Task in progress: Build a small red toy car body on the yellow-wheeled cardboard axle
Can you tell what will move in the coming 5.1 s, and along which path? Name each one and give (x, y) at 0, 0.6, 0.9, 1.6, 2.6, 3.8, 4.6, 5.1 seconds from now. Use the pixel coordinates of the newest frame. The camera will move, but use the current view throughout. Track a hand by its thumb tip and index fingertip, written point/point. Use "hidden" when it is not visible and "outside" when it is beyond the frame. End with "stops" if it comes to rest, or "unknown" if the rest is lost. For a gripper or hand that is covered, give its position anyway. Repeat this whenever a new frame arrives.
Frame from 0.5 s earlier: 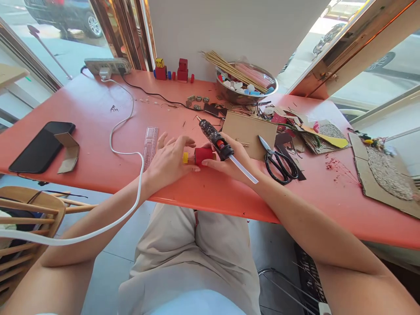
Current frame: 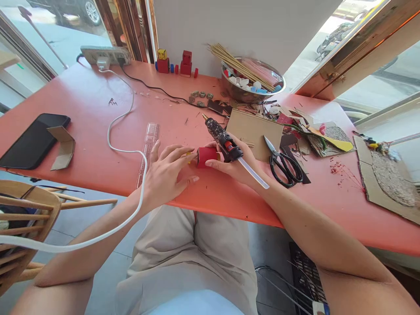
black hot glue gun: (223, 140) (223, 141) (221, 142) (219, 141) (216, 141) (273, 132) (280, 128) (284, 125)
red cardboard toy car with yellow wheels: (205, 157) (206, 156) (206, 156) (206, 156) (203, 155) (221, 152) (216, 147) (238, 142)
left hand: (190, 173)/(197, 156) (190, 174)/(198, 157) (190, 172)/(197, 157) (188, 165)/(193, 154) (194, 162)/(193, 146) (224, 161)/(204, 133) (223, 156)/(206, 126) (220, 149)/(232, 130)
right hand: (199, 164)/(212, 150) (199, 164)/(213, 151) (197, 163)/(208, 149) (196, 163)/(210, 150) (195, 164)/(205, 149) (237, 169)/(242, 147) unknown

